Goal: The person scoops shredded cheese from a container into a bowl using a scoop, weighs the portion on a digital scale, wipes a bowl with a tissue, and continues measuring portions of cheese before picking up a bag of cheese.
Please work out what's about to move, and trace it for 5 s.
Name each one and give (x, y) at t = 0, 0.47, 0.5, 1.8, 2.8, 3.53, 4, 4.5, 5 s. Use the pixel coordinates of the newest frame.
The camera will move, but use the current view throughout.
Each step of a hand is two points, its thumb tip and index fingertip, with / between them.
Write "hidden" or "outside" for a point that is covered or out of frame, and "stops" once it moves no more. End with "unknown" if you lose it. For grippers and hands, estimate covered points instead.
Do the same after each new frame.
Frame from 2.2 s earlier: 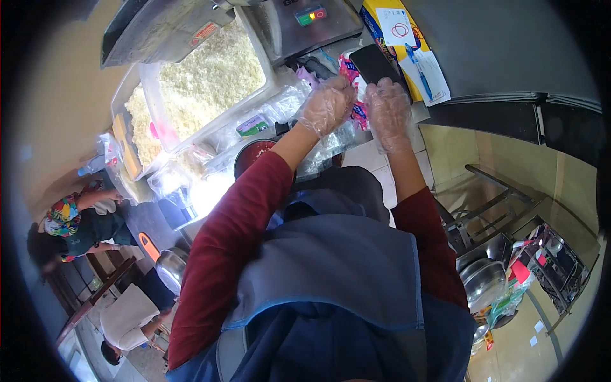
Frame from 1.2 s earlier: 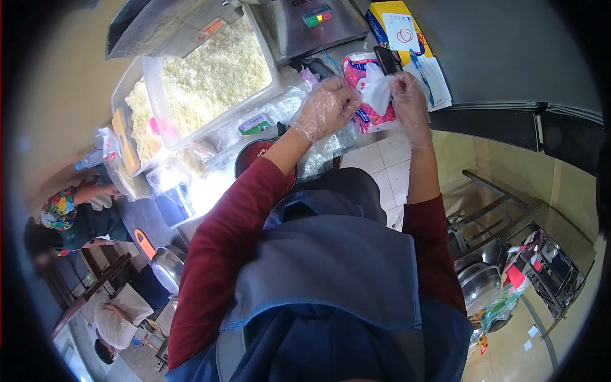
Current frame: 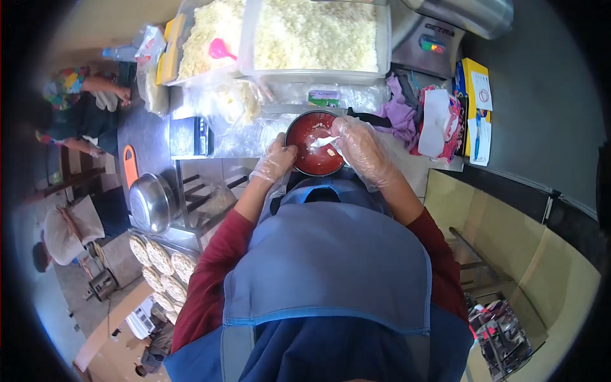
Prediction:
white tissue: (324, 141) (294, 141) (294, 141) (314, 117) (238, 129) (240, 129) (247, 125) (206, 127) (141, 146)
red and black bowl: (317, 143) (296, 139) (296, 140) (275, 137) (232, 110) (233, 112) (220, 113) (152, 118) (80, 178)
left hand: (293, 147)/(286, 143) (275, 145)/(269, 124) (275, 145)/(267, 122) (249, 140)/(242, 117) (217, 124)/(203, 108) (220, 119)/(200, 104) (197, 117)/(191, 109) (135, 143)/(144, 127) (81, 193)/(84, 183)
right hand: (338, 139)/(339, 133) (311, 140)/(312, 137) (311, 140)/(311, 137) (315, 120)/(314, 114) (252, 133)/(252, 127) (252, 112)/(247, 113) (274, 105)/(286, 103) (241, 96)/(250, 91) (161, 125)/(158, 127)

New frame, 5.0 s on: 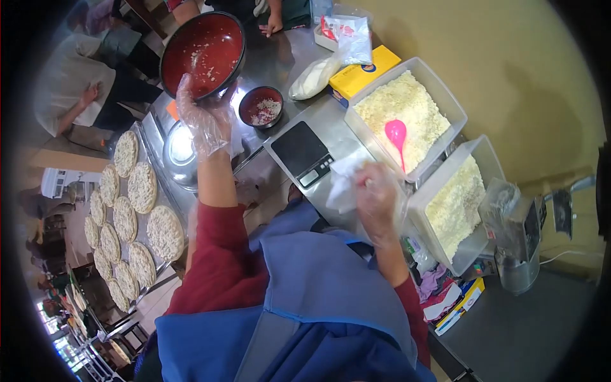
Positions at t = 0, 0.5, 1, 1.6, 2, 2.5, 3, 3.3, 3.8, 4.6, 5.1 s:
white tissue: (347, 181) (318, 116) (335, 88) stops
red and black bowl: (202, 56) (213, 44) (268, 25) (279, 36) (266, 40) (307, 42) (309, 46) (310, 48) (342, 47) (380, 65) (364, 54)
pink plastic scoop: (396, 135) (396, 135) (395, 128) (388, 96) (388, 96) (393, 132) (429, 121) (400, 104) (385, 119) (432, 93) (379, 136)
left hand: (186, 76)/(193, 64) (198, 52)/(202, 50) (251, 29)/(251, 27) (264, 36)/(262, 35) (252, 41)/(251, 39) (287, 39)/(290, 39) (290, 44)/(293, 46) (294, 47)/(292, 46) (331, 51)/(321, 42) (370, 58)/(361, 52) (354, 48)/(344, 42)
right hand: (362, 178)/(364, 180) (328, 123)/(329, 124) (399, 141)/(407, 139) (361, 112)/(363, 113) (364, 108)/(368, 111) (404, 146)/(406, 141) (427, 137)/(428, 139) (401, 121)/(404, 124) (384, 124)/(385, 125) (431, 117)/(437, 110) (375, 139)/(377, 143)

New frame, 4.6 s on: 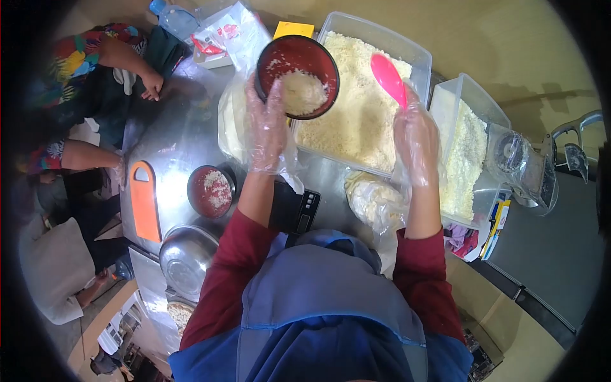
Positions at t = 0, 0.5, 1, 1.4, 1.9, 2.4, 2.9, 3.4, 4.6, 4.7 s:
red and black bowl: (297, 77) (268, 81) (319, 82) (299, 82) (279, 87) (320, 89) (303, 87) (276, 90) (348, 121) (345, 127)
pink plastic scoop: (388, 76) (343, 137) (364, 88) (371, 103) (339, 146) (363, 86) (383, 120) (333, 142) (382, 117) (374, 125)
left hand: (278, 83)/(261, 72) (248, 90)/(231, 79) (308, 86)/(280, 70) (278, 86)/(265, 77) (258, 93)/(243, 85) (298, 93)/(285, 81) (268, 91)/(283, 80) (251, 96)/(252, 87) (315, 133)/(322, 113) (314, 140)/(322, 119)
right hand: (400, 110)/(401, 91) (340, 140)/(344, 140) (385, 121)/(385, 94) (388, 119)/(388, 114) (340, 145)/(335, 148) (383, 120)/(380, 99) (401, 135)/(399, 119) (335, 145)/(336, 147) (406, 149)/(406, 115) (404, 157)/(401, 124)

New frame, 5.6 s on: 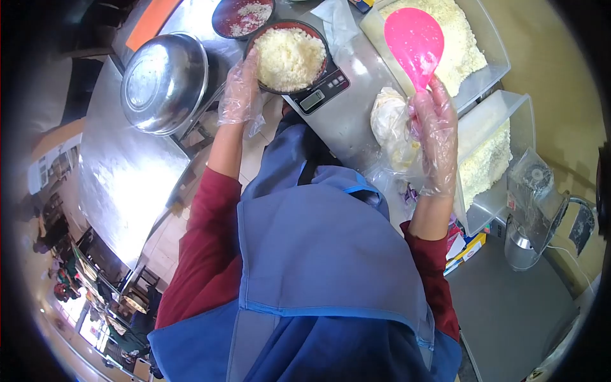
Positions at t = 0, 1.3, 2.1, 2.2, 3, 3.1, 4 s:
pink plastic scoop: (414, 42) (343, 41) (286, 69) (290, 65) (436, 33) (447, 40) (432, 28)
left hand: (251, 52)/(260, 56) (230, 71)/(247, 52) unknown
right hand: (419, 90)/(420, 72) (366, 81)/(371, 57) (310, 89)/(311, 78) (314, 84)/(317, 72) (439, 68)/(443, 60) (447, 69)/(454, 54) (444, 62)/(446, 48)

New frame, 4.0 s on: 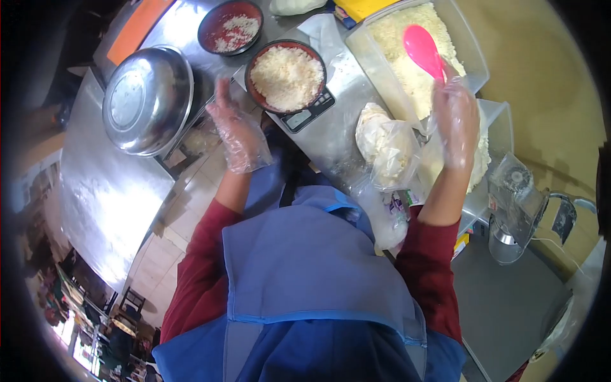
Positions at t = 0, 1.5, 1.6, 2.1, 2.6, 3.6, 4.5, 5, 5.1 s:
pink plastic scoop: (422, 49) (409, 42) (378, 50) (292, 83) (319, 71) (422, 41) (396, 42) (308, 76) (319, 77)
left hand: (206, 105)/(224, 78) (227, 87)/(242, 65) (229, 87)/(242, 65) (222, 97)/(233, 75) (220, 98)/(232, 76) (210, 102)/(222, 78) (224, 91)/(233, 69) (219, 98)/(231, 74) (218, 98)/(229, 75)
right hand: (432, 82)/(434, 68) (423, 74)/(418, 68) (400, 83)/(398, 71) (322, 108)/(319, 84) (346, 103)/(346, 79) (429, 68)/(428, 60) (415, 77)/(407, 73) (339, 112)/(336, 84) (350, 112)/(347, 83)

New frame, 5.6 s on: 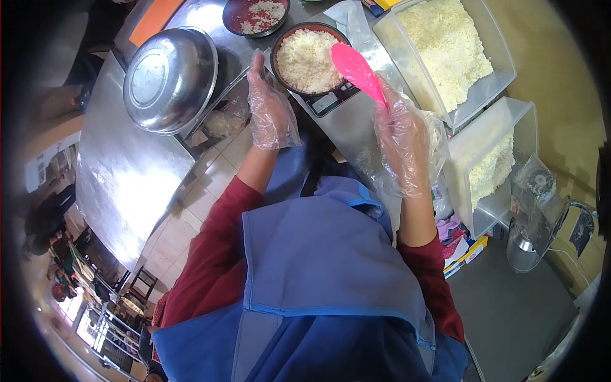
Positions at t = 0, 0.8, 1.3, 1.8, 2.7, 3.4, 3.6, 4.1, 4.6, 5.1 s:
red and black bowl: (310, 59) (311, 59) (297, 43) outside outside hidden hidden hidden hidden hidden
red and black bowl: (256, 13) (256, 13) (256, 13) (256, 13) (256, 13) (258, 10) outside outside outside outside
pink plastic scoop: (355, 68) (328, 47) (422, 51) (483, 93) (477, 70) (434, 28) (416, 47) (464, 56) (411, 53) (473, 52)
left hand: (249, 72)/(261, 53) (276, 68)/(275, 61) (274, 63)/(278, 53) (131, 7)/(133, 9) outside (251, 27)/(249, 26) (242, 20)/(244, 18) outside outside outside
right hand: (381, 106)/(382, 77) (360, 84)/(356, 55) (433, 109)/(440, 79) (478, 139)/(479, 117) (477, 116)/(477, 101) (443, 51)/(442, 45) (435, 64)/(433, 54) (466, 75)/(465, 68) (420, 70)/(419, 69) (483, 77)/(474, 76)

